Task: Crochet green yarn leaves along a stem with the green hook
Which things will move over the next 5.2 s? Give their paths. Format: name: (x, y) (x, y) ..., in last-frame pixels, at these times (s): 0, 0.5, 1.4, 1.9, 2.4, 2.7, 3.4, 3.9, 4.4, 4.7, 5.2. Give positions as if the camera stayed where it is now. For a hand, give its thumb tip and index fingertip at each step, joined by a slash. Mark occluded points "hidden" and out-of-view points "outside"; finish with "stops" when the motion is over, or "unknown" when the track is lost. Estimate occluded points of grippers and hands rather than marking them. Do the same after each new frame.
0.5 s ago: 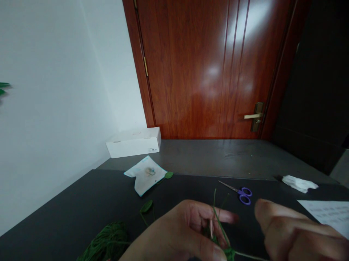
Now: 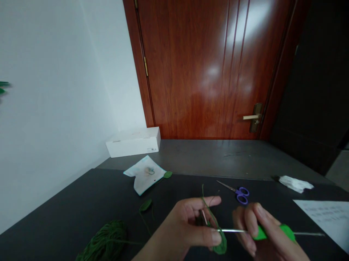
green crochet hook: (270, 232) outside hidden hidden outside (260, 259) (280, 252) outside outside outside outside
green crochet leaf piece with pink stitch marker: (219, 241) outside outside outside outside outside outside outside outside outside outside
left hand: (227, 244)/(223, 203) outside/(225, 226) outside/(235, 236) outside/(220, 225) outside/(237, 240) outside/(237, 238) outside/(240, 242) outside/(239, 243) outside/(239, 243) outside/(238, 242) outside/(233, 239)
right hand: (254, 208)/(250, 239) (259, 235)/outside unknown

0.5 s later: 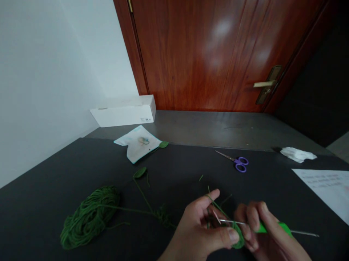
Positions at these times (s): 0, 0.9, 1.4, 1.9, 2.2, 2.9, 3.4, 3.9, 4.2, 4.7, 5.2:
green crochet hook: (268, 228) hidden hidden (265, 240) (257, 223) (285, 221) (305, 232) (316, 256) outside (274, 251) (249, 243)
green crochet leaf piece with pink stitch marker: (237, 236) (245, 242) (239, 233) (245, 241) (244, 237) (248, 243) (246, 243) (243, 239) (241, 236) (234, 228) (227, 218)
left hand: (244, 238)/(220, 192) (246, 242)/(230, 201) (243, 238)/(215, 191) (245, 241)/(233, 205) (247, 245)/(232, 203) (253, 254)/(234, 206) (252, 254)/(233, 207) (250, 248)/(235, 207) (249, 244)/(233, 206) (241, 237)/(228, 204) (234, 222)/(220, 193)

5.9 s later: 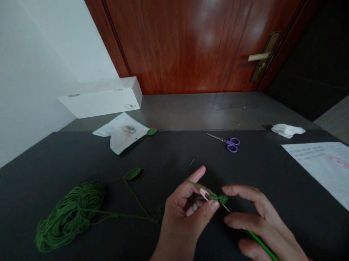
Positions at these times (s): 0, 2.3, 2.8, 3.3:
green crochet hook: (256, 239) hidden (314, 231) (262, 200)
green crochet leaf piece with pink stitch marker: (219, 199) (227, 216) (236, 235) (226, 210)
left hand: (217, 198)/(210, 175) (230, 222)/(207, 173) (239, 238)/(222, 180) (229, 215)/(206, 164)

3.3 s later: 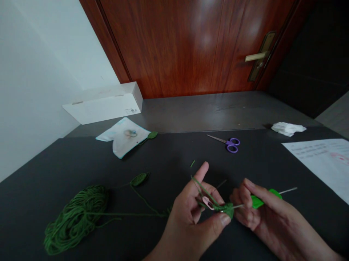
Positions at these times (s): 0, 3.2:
green crochet hook: (261, 199) (305, 255)
green crochet leaf piece with pink stitch marker: (226, 210) (241, 254)
left hand: (229, 215)/(206, 165) outside/(244, 213)
right hand: (251, 187)/(251, 207) (317, 259)/(273, 240)

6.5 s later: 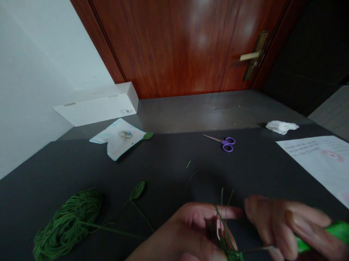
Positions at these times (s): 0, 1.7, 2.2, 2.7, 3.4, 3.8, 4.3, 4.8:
green crochet hook: (308, 241) hidden hidden hidden (270, 218) (268, 218) (264, 215) (264, 215)
green crochet leaf piece with pink stitch marker: (233, 254) (228, 230) (234, 255) (228, 257) (219, 210) (214, 203) (211, 200) (217, 208)
left hand: outside/(244, 219) (237, 245)/(220, 185) outside/(241, 210) outside/(257, 237) (221, 210)/(212, 183) (218, 207)/(210, 181) (216, 202)/(218, 188) (219, 209)/(199, 171)

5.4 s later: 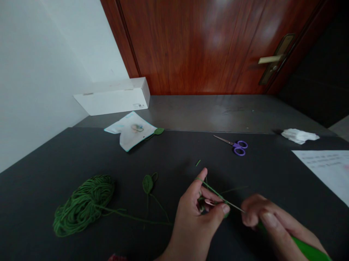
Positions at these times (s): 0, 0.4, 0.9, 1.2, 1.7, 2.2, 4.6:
green crochet hook: (281, 236) (283, 237) (270, 221) (274, 221) (275, 200) (296, 207) hidden
green crochet leaf piece with pink stitch marker: (225, 207) (246, 230) (236, 216) (236, 213) (249, 227) (250, 230) (239, 230)
left hand: (229, 205)/(206, 171) (244, 221)/(231, 189) (230, 207)/(217, 175) (229, 204)/(214, 173) (248, 229)/(227, 186) (255, 237)/(228, 188) (245, 241)/(233, 190)
right hand: (250, 227)/(239, 219) outside/(260, 246) (279, 221)/(257, 225) (279, 209)/(262, 221) (264, 177)/(273, 214) (282, 183)/(287, 227) unknown

